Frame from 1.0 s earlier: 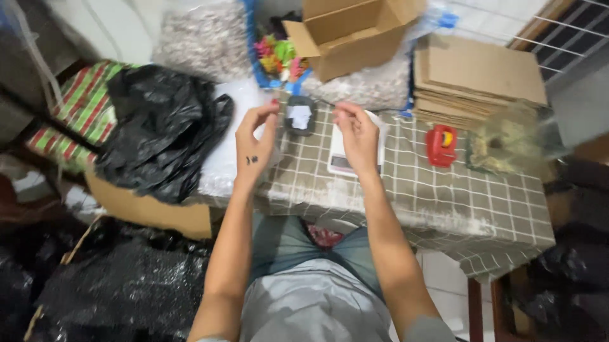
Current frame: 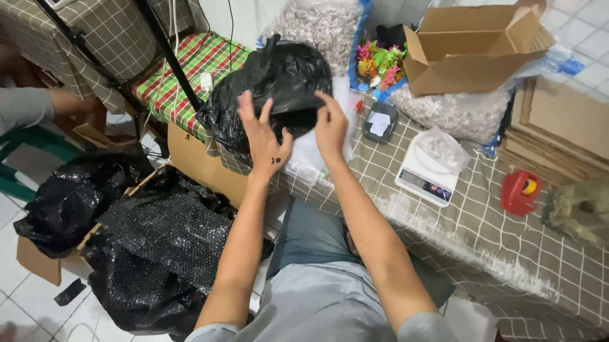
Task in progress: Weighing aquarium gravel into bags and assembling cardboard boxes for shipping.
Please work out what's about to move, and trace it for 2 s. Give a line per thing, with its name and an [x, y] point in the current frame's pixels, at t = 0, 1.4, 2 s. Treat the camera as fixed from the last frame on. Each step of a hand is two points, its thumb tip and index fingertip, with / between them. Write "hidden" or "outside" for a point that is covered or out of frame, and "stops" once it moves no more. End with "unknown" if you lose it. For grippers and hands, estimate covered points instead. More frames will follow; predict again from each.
black plastic bag: [281, 87] [444, 197] [418, 184]
left hand: [283, 125]/[270, 98] [420, 156]/[408, 161] [385, 148]/[392, 146]
right hand: [325, 107]/[315, 92] [465, 194]/[466, 189] [442, 205]/[445, 193]

